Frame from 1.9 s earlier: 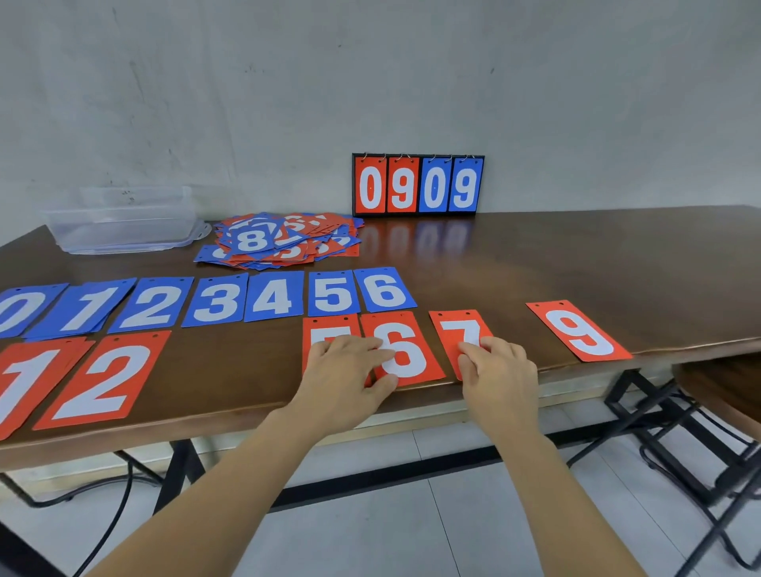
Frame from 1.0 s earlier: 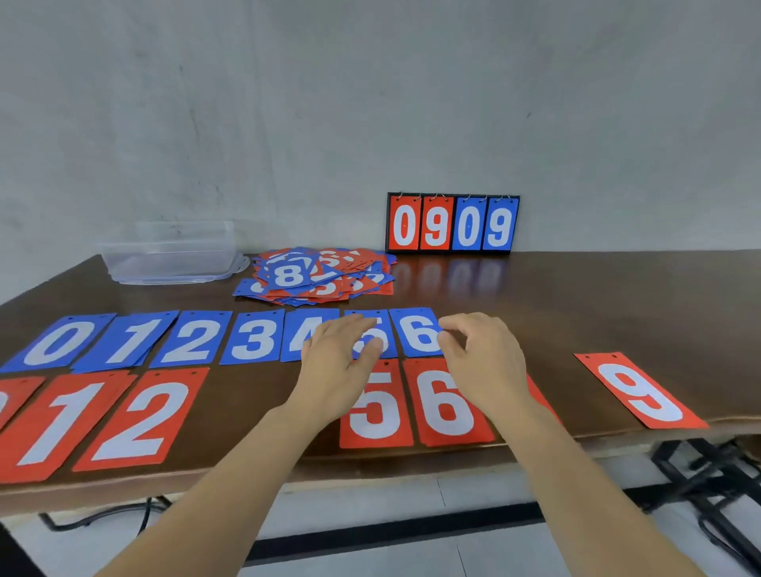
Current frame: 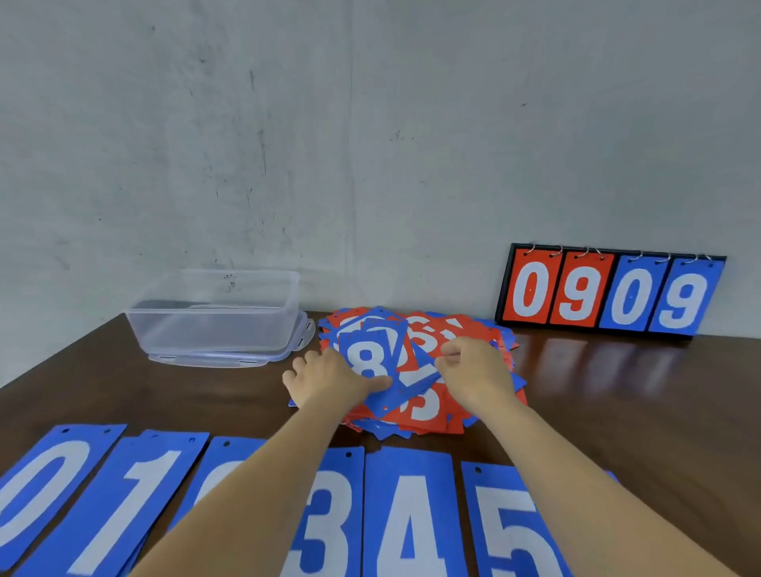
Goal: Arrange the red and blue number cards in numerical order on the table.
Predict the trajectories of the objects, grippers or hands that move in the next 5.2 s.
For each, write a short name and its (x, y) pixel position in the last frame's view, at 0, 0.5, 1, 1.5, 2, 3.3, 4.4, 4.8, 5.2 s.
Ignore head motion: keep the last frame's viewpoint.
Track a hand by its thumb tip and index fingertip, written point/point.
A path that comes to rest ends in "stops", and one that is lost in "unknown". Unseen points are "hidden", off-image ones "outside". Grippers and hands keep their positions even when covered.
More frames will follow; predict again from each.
blue 8 card: (367, 358) (354, 335) (362, 340) (319, 346) (333, 346) (520, 377) (753, 548) (759, 548) outside
blue 9 card: hidden (391, 346) (397, 370) (392, 355) (409, 355) (751, 359) outside outside outside
left hand: (391, 375)/(332, 361) (334, 342)/(338, 356) (343, 346)/(348, 350) (302, 349)/(302, 363) (315, 350)/(319, 357) (517, 404)/(506, 408) outside/(760, 547) outside outside
right hand: (445, 355)/(445, 357) (401, 337)/(408, 349) (386, 348)/(392, 351) (418, 373)/(434, 341) (411, 369)/(443, 358) (753, 384)/outside outside outside outside

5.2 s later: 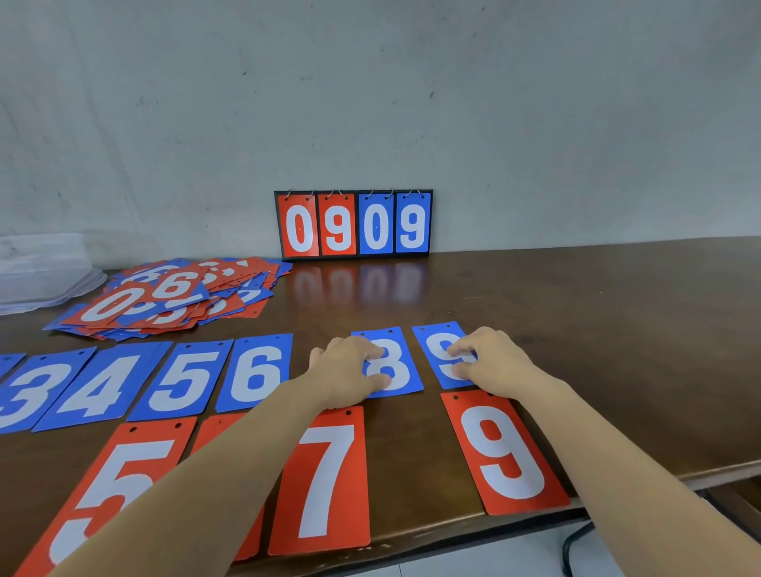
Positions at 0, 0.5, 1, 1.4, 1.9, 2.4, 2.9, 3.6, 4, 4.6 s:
blue 8 card: (386, 363) (395, 360) (408, 355) stops
red 0 card: (113, 306) (113, 306) (113, 306) (113, 306) (113, 306) (121, 301) (110, 293) outside outside outside
red 6 card: (175, 285) (175, 285) (175, 285) (175, 285) (175, 285) (177, 281) (182, 272) (101, 241) (48, 260) outside
left hand: (388, 371)/(383, 344) (399, 366)/(391, 342) (306, 313)/(297, 287) (146, 318)/(146, 298) (60, 304)/(50, 297) (127, 309)/(96, 299) (74, 286)/(85, 287) outside outside outside
right hand: (449, 366)/(447, 348) (453, 359)/(451, 340) (385, 316)/(386, 297) (262, 299)/(271, 283) (173, 290)/(203, 291) (154, 290)/(210, 266) (203, 270)/(206, 275) (119, 249)/(119, 255) (63, 273)/(69, 276) outside

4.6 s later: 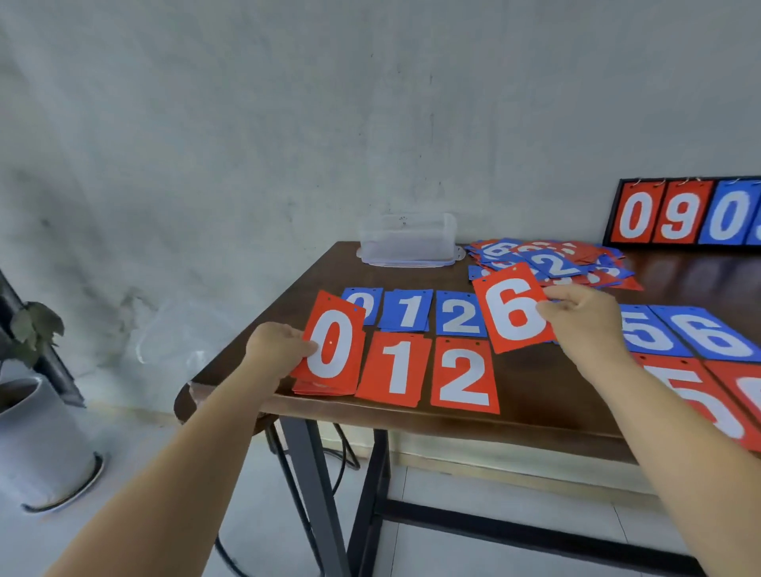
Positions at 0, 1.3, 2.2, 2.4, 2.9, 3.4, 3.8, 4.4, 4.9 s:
red 0 card: (329, 343) (306, 362) stops
red 6 card: (514, 308) outside (754, 418) stops
blue 2 card: (548, 264) (548, 264) (548, 264) (548, 264) (551, 264) (558, 272) (617, 253) (619, 247) (634, 232)
red 8 card: hidden hidden hidden hidden (549, 232) (549, 232) (549, 232) (553, 240) (564, 217)
left hand: (318, 339)/(305, 341) (578, 334)/(545, 313) (602, 320)/(570, 298) (562, 292)/(538, 277) (505, 261)/(489, 256) (510, 259)/(497, 254) (520, 257)/(505, 251) (551, 257)/(514, 245) (534, 218)/(528, 213)
right hand: (541, 299)/(547, 285) outside (725, 329)/(726, 306) (664, 293)/(668, 279) (561, 263)/(583, 265) (565, 269)/(585, 266) (618, 248)/(627, 256) (623, 245)/(629, 247) (638, 227)/(642, 233)

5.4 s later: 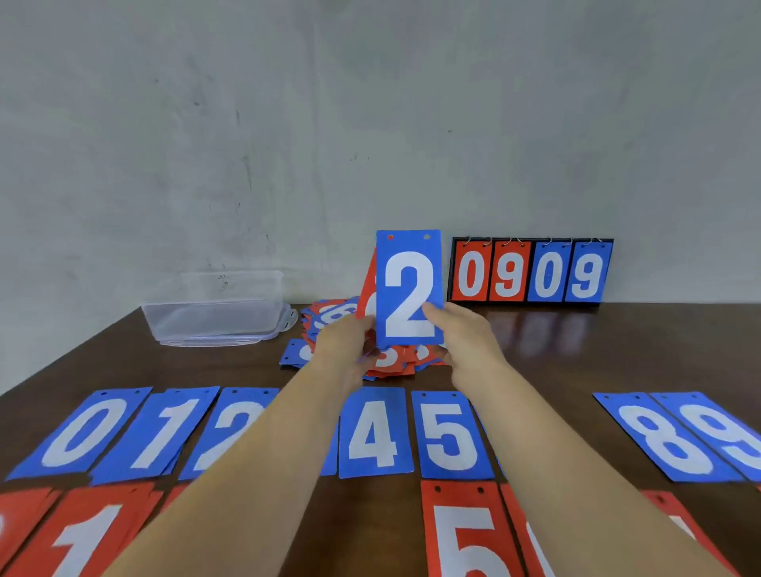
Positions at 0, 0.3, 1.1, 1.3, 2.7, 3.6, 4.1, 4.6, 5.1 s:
blue 2 card: (409, 289) (438, 337) (255, 432) (203, 412) (236, 440) stops
red 8 card: (367, 292) (496, 332) (418, 463) (399, 441) outside outside outside stops
left hand: (376, 326)/(380, 321) (408, 346)/(426, 352) (237, 426)/(232, 442) (195, 405)/(184, 417) (402, 409)/(378, 377) (470, 446)/(434, 406) (408, 382)/(382, 354) (326, 331)/(308, 321) (358, 323)/(322, 305)
right hand: (420, 306)/(420, 308) (458, 350)/(451, 363) (422, 432)/(438, 377) (423, 429)/(449, 375) outside outside/(749, 486) (534, 387)/(533, 351) (437, 338)/(444, 325) (363, 331)/(398, 310)

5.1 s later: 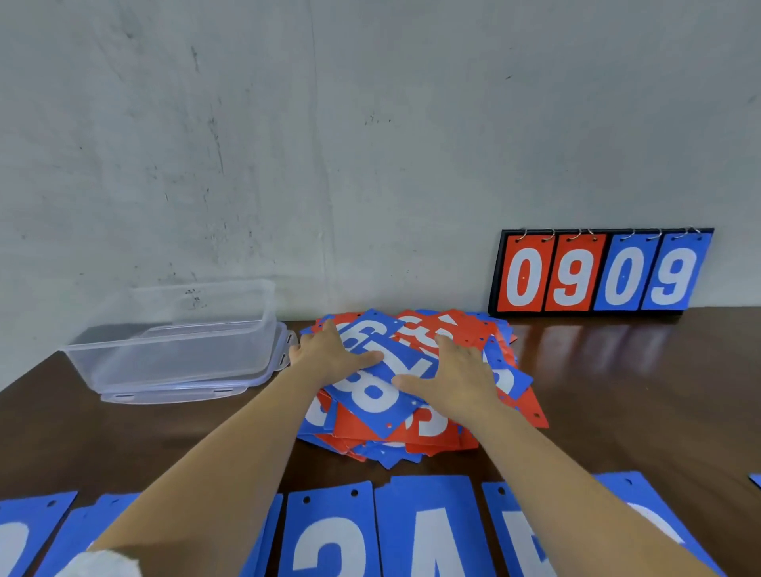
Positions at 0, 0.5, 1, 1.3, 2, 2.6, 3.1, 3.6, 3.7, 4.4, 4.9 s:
blue 6 card: (363, 332) (373, 312) (361, 316) (382, 389) (658, 533) (613, 528) (613, 534) (623, 534) stops
blue 7 card: (398, 360) (398, 353) (460, 337) (560, 386) outside (735, 529) (739, 543) (749, 529) stops
left hand: (381, 353)/(329, 324) (355, 327)/(344, 316) (347, 331)/(337, 307) (375, 407)/(360, 377) (642, 535)/outside (629, 532)/(583, 495) (633, 526)/(580, 459) (526, 493)/(479, 422) (475, 480)/(433, 415) (398, 354)/(370, 344) (422, 348)/(376, 327)
right hand: (394, 374)/(437, 337) (409, 382)/(433, 339) (494, 348)/(502, 348) (607, 357)/(610, 367) outside outside outside/(741, 452) (655, 462)/(648, 428) (616, 446)/(611, 420) (527, 379)/(532, 365) (492, 361)/(495, 350)

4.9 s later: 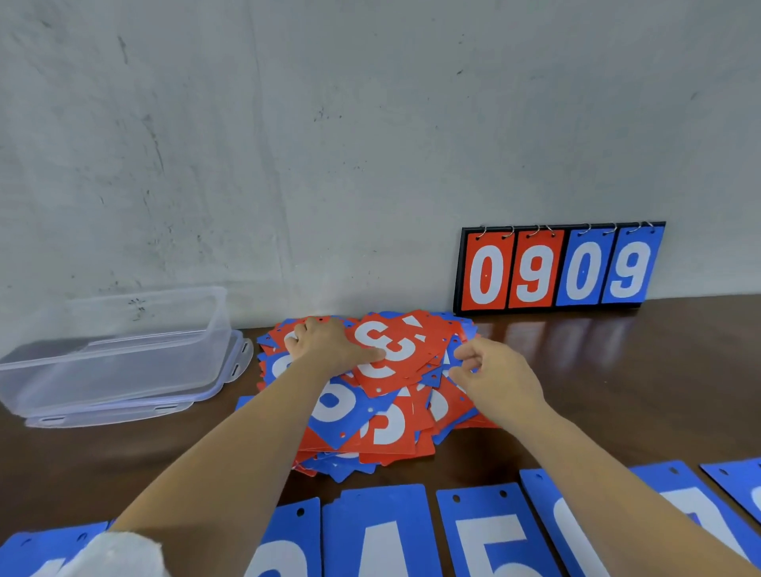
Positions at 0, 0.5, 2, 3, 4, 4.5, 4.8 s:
red 3 card: (383, 345) (383, 346) (420, 421) outside outside outside outside
red 2 card: hidden (412, 342) (365, 347) outside outside outside outside
left hand: (383, 351)/(338, 331) (382, 349)/(338, 325) (371, 399)/(369, 404) outside outside outside outside
right hand: (451, 362)/(455, 351) (455, 370)/(459, 356) (462, 376)/(453, 387) outside outside outside outside

